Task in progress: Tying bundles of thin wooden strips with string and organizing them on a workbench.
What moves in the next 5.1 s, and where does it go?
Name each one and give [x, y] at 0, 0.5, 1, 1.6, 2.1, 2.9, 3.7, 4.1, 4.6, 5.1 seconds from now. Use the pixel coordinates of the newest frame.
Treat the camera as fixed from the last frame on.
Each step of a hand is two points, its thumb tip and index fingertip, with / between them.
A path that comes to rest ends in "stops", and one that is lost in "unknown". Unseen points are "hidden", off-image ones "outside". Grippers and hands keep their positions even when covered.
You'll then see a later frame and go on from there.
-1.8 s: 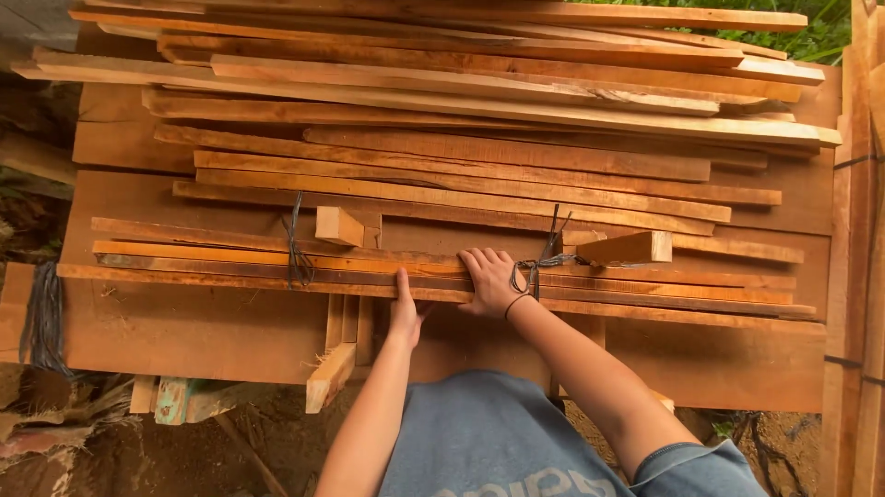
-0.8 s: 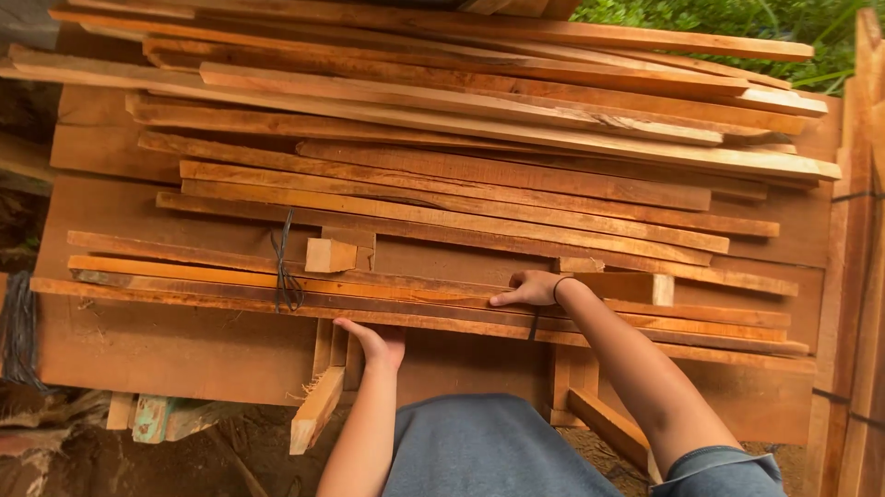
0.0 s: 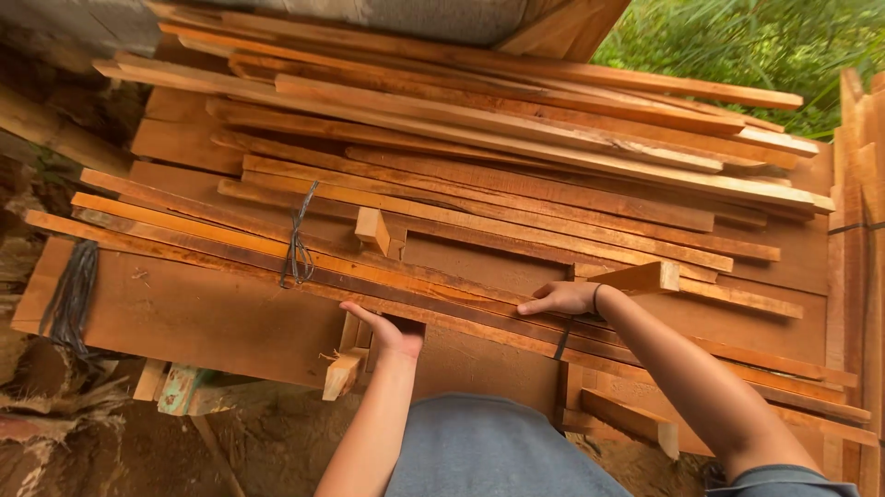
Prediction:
tied bundle of wooden strips: [442, 300] [541, 304] [806, 445] outside outside outside outside outside outside outside
left hand: [335, 302]/[378, 296] [413, 306]/[459, 269] [814, 402]/[774, 357] outside/[837, 430] outside outside outside outside [857, 299]/[846, 258] [671, 233]/[638, 194]
right hand: [522, 309]/[536, 312] [667, 347]/[668, 340] outside outside outside outside [877, 489]/outside outside outside [801, 369]/[830, 337]

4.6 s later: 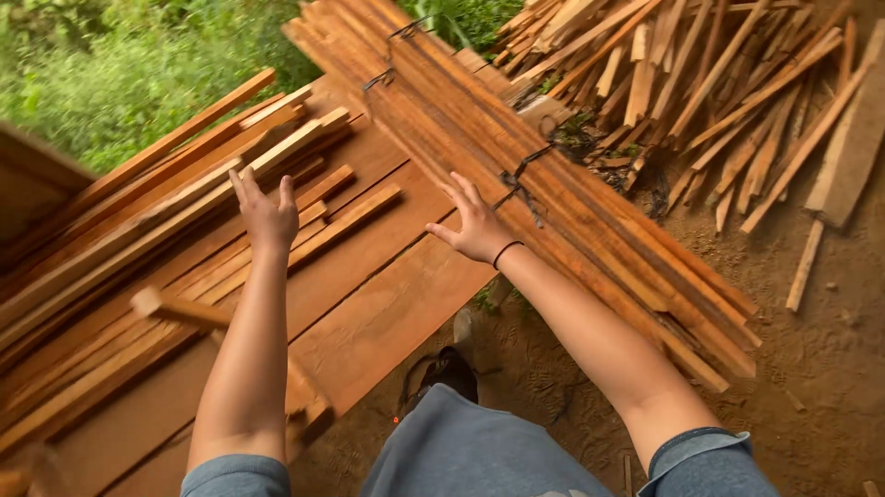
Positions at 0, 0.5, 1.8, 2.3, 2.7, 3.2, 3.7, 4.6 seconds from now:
brown wooden strip with pointed end: hidden hidden [63, 295] [63, 295] [71, 285] [66, 284] [84, 299] [90, 350]
long orange wooden strip: hidden hidden [105, 271] [105, 271] [105, 271] [105, 271] [107, 278] [119, 322]
left hand: [288, 180]/[251, 170] [105, 302]/[72, 303] [47, 400]/[45, 400] [75, 322]/[46, 312] [57, 289]/[60, 293] [49, 287]/[57, 304] [60, 290]/[76, 301] [67, 324]/[81, 335]
right hand: [427, 230]/[440, 185] [272, 274]/[278, 230] [154, 313]/[168, 284] [127, 290]/[125, 252] [99, 253]/[122, 227] [78, 250]/[126, 233] [101, 262]/[143, 240] [122, 297]/[155, 273]

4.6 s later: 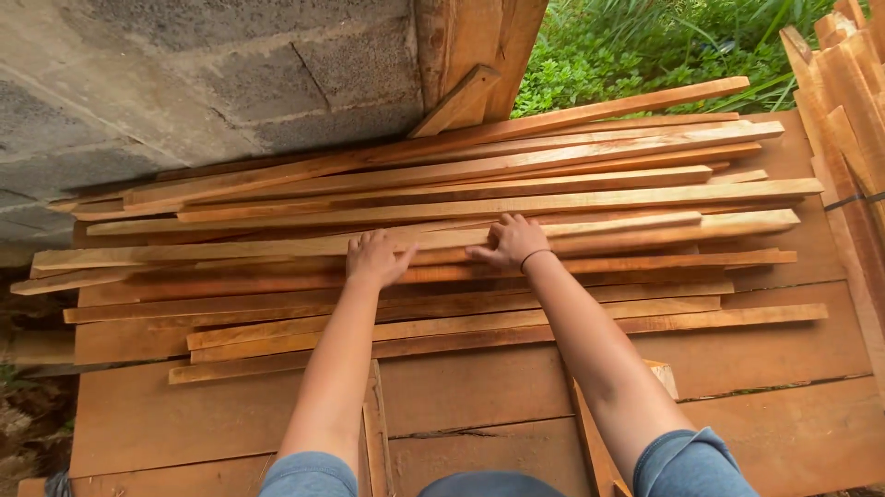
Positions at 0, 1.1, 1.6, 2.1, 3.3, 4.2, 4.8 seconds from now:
short pale wooden strip: [429, 239] [454, 295] [476, 372] [474, 368] [466, 379] [475, 403] [478, 419]
brown wooden strip with pointed end: [401, 276] [465, 296] stops
long orange wooden strip: [449, 272] [467, 308] stops
left hand: [413, 246]/[392, 250] [415, 322]/[399, 289] [417, 402]/[411, 377] [432, 395]/[442, 375] [446, 389]/[437, 370] [445, 413]/[446, 407] [439, 438]/[440, 420]
right hand: [471, 253]/[496, 241] [502, 302]/[501, 274] [532, 390]/[534, 366] [519, 379]/[517, 360] [488, 392]/[497, 375] [500, 412]/[509, 397] [509, 442]/[518, 419]

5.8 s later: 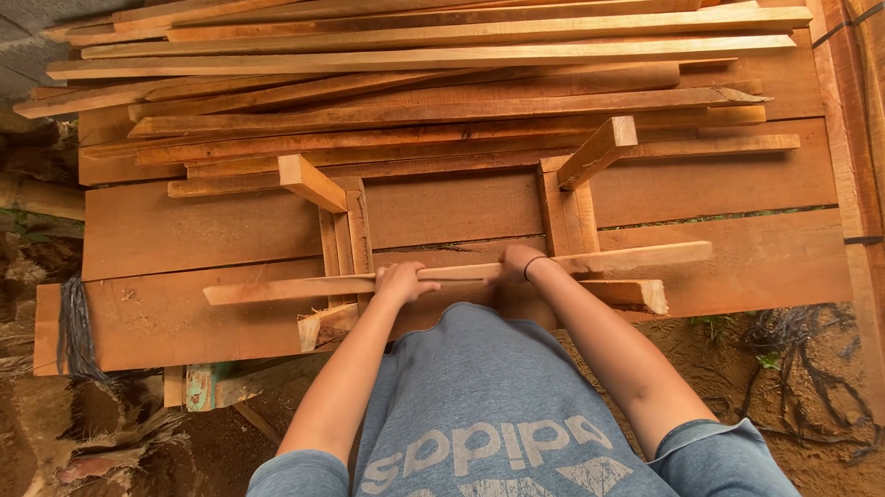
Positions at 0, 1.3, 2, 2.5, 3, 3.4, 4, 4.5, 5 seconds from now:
brown wooden strip with pointed end: [448, 112] [448, 112] [448, 112] [448, 112] [444, 129] [429, 106] [466, 176] [462, 195] [457, 215]
left hand: [438, 287]/[426, 271] [435, 305]/[426, 285] [435, 299]/[437, 286] [440, 230]/[432, 226] [397, 144]/[392, 125] [379, 125]/[381, 102] [406, 196]/[409, 172] [409, 211]/[414, 199] [407, 231]/[408, 219]
right hand: [491, 278]/[500, 270] [497, 300]/[504, 275] [497, 300]/[499, 279] [477, 200]/[488, 188] [473, 143]/[477, 116] [489, 119]/[485, 98] [531, 188]/[527, 168] [496, 202]/[499, 192] [483, 214]/[487, 205]

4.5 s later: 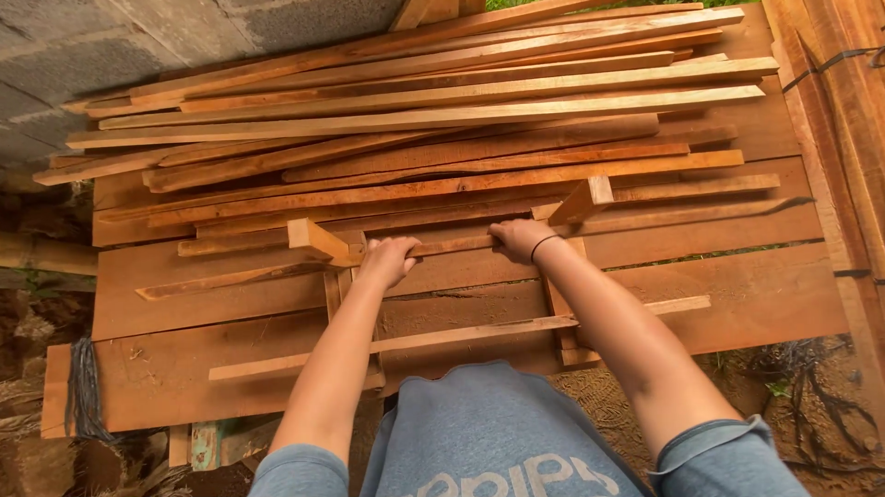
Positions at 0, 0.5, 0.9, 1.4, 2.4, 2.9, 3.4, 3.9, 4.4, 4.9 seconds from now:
brown wooden strip with pointed end: [463, 244] [459, 264] [459, 262] [464, 279] [465, 288] [469, 298] [465, 314] [479, 319] stops
left hand: [412, 261]/[417, 249] [411, 278]/[412, 266] [425, 263]/[418, 260] [423, 293]/[416, 279] [431, 302]/[418, 288] [430, 296]/[421, 303] [427, 328]/[419, 313] [435, 339]/[425, 318] [434, 343]/[425, 320] [440, 328]/[424, 318]
right hand: [496, 251]/[499, 241] [484, 262]/[488, 252] [475, 255]/[481, 242] [483, 284]/[491, 271] [475, 295]/[488, 278] [472, 296]/[488, 298] [475, 327]/[483, 303] [477, 336]/[488, 309] [479, 345]/[487, 311] [482, 344]/[484, 305]

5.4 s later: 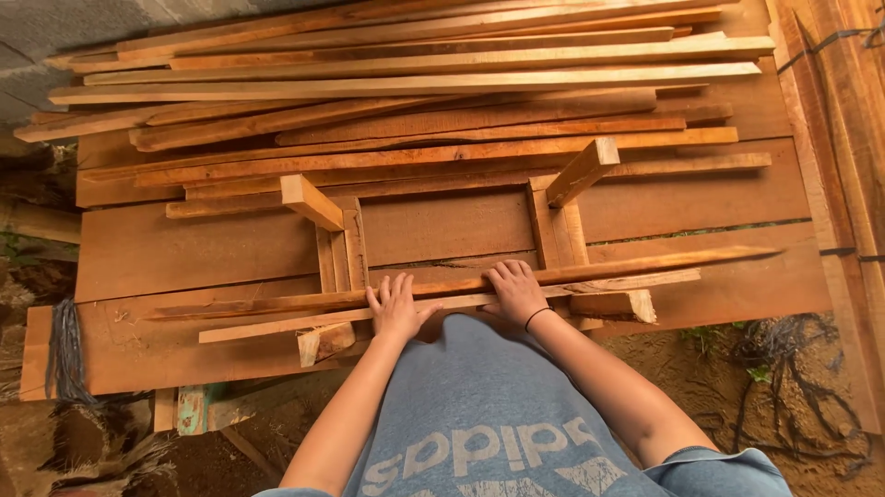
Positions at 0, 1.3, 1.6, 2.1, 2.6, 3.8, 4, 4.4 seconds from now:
long orange wooden strip: [437, 155] [437, 155] [437, 155] [437, 155] [436, 142] [442, 142] [441, 187] [457, 202]
left hand: [436, 303]/[411, 278] [430, 295]/[416, 276] [433, 314]/[419, 286] [437, 279]/[418, 287] [415, 182]/[404, 163] [387, 178]/[387, 151] [411, 215]/[410, 191] [423, 224]/[427, 210]
right hand: [486, 311]/[486, 274] [478, 296]/[487, 267] [482, 314]/[488, 275] [477, 279]/[487, 270] [460, 182]/[469, 156] [495, 159]/[496, 127] [502, 197]/[504, 170] [489, 217]/[491, 205]

